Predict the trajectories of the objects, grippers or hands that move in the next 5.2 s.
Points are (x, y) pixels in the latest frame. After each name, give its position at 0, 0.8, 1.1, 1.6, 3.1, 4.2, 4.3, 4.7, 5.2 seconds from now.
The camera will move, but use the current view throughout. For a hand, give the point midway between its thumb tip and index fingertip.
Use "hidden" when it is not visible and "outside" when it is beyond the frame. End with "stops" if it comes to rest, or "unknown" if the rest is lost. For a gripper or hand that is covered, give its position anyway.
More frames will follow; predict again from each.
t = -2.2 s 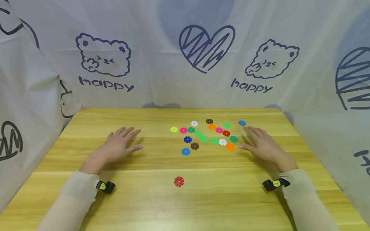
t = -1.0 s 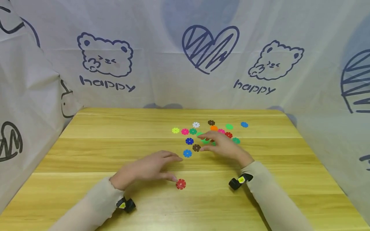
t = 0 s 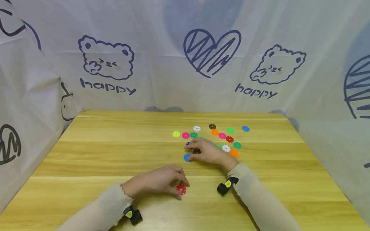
red snowflake disc: (182, 189) (181, 189) (181, 188) (181, 186) (179, 162) (178, 160) stops
left hand: (184, 188) (183, 187) (182, 187) (183, 185) (182, 161) (179, 159) stops

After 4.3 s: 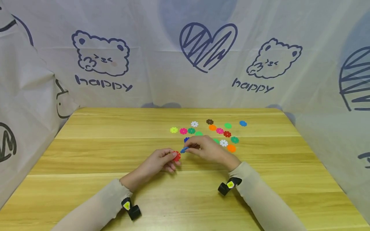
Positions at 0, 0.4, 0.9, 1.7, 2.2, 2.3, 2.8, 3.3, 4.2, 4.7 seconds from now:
red snowflake disc: (176, 156) (177, 156) (176, 154) (176, 153) (175, 153) (175, 153) (173, 159) (172, 161) stops
light blue snowflake disc: (184, 150) (183, 151) (182, 150) (181, 150) (181, 149) (181, 150) (179, 153) stops
right hand: (184, 149) (183, 150) (183, 149) (182, 147) (182, 148) (181, 149) (180, 150) (187, 141) (191, 145) (191, 146)

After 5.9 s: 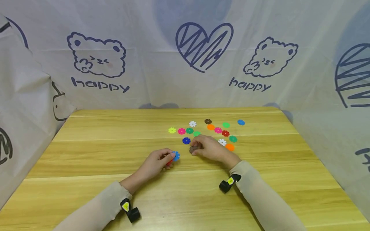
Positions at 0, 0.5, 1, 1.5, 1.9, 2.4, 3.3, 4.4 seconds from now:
brown snowflake disc: (193, 150) (191, 149) (188, 148) (185, 146) (182, 147) (181, 147) (180, 149) (178, 150)
right hand: (190, 148) (188, 145) (186, 146) (184, 145) (183, 146) (182, 146) (182, 148) (180, 148)

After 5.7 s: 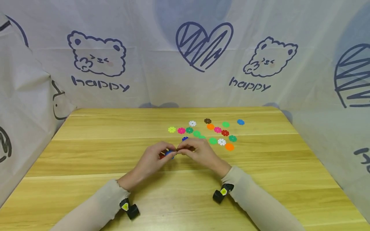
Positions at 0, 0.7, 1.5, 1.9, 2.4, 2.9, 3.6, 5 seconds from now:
right hand: (177, 149) (179, 144) (182, 136) (182, 137) stops

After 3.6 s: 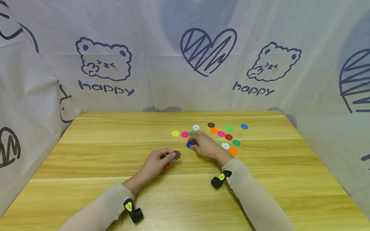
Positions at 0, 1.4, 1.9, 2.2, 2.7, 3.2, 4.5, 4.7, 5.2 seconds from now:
red snowflake disc: (166, 166) (166, 165) (165, 164) stops
light blue snowflake disc: (172, 161) (170, 160) (169, 159) (169, 157) (169, 156) hidden (169, 155) (169, 153) (169, 156)
dark blue snowflake disc: (190, 145) (189, 145) (186, 144) (185, 143) (182, 143) (180, 144) (178, 146) stops
left hand: (175, 153) (174, 152) (173, 150) (174, 148) (174, 147) stops
right hand: (188, 142) (188, 141) (186, 142) (185, 141) (183, 141) (182, 143) stops

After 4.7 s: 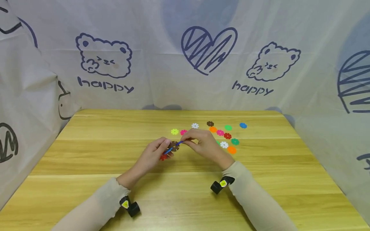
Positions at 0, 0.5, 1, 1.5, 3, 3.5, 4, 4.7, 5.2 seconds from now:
red snowflake disc: (163, 157) (164, 160) (163, 166) hidden hidden hidden hidden hidden hidden
light blue snowflake disc: (169, 151) (169, 154) (168, 161) hidden (166, 161) stops
brown snowflake disc: (174, 146) (175, 150) (173, 155) hidden hidden hidden hidden hidden hidden
dark blue snowflake disc: (179, 144) (179, 146) (177, 149) (177, 149) stops
light green snowflake disc: hidden hidden hidden hidden (201, 145) (202, 145) (202, 145) (196, 145) (191, 143)
left hand: (172, 142) (174, 143) (177, 150) stops
right hand: (181, 141) (180, 143) (178, 147) (182, 139) (198, 142) (199, 143) (199, 143) (194, 140) (191, 140)

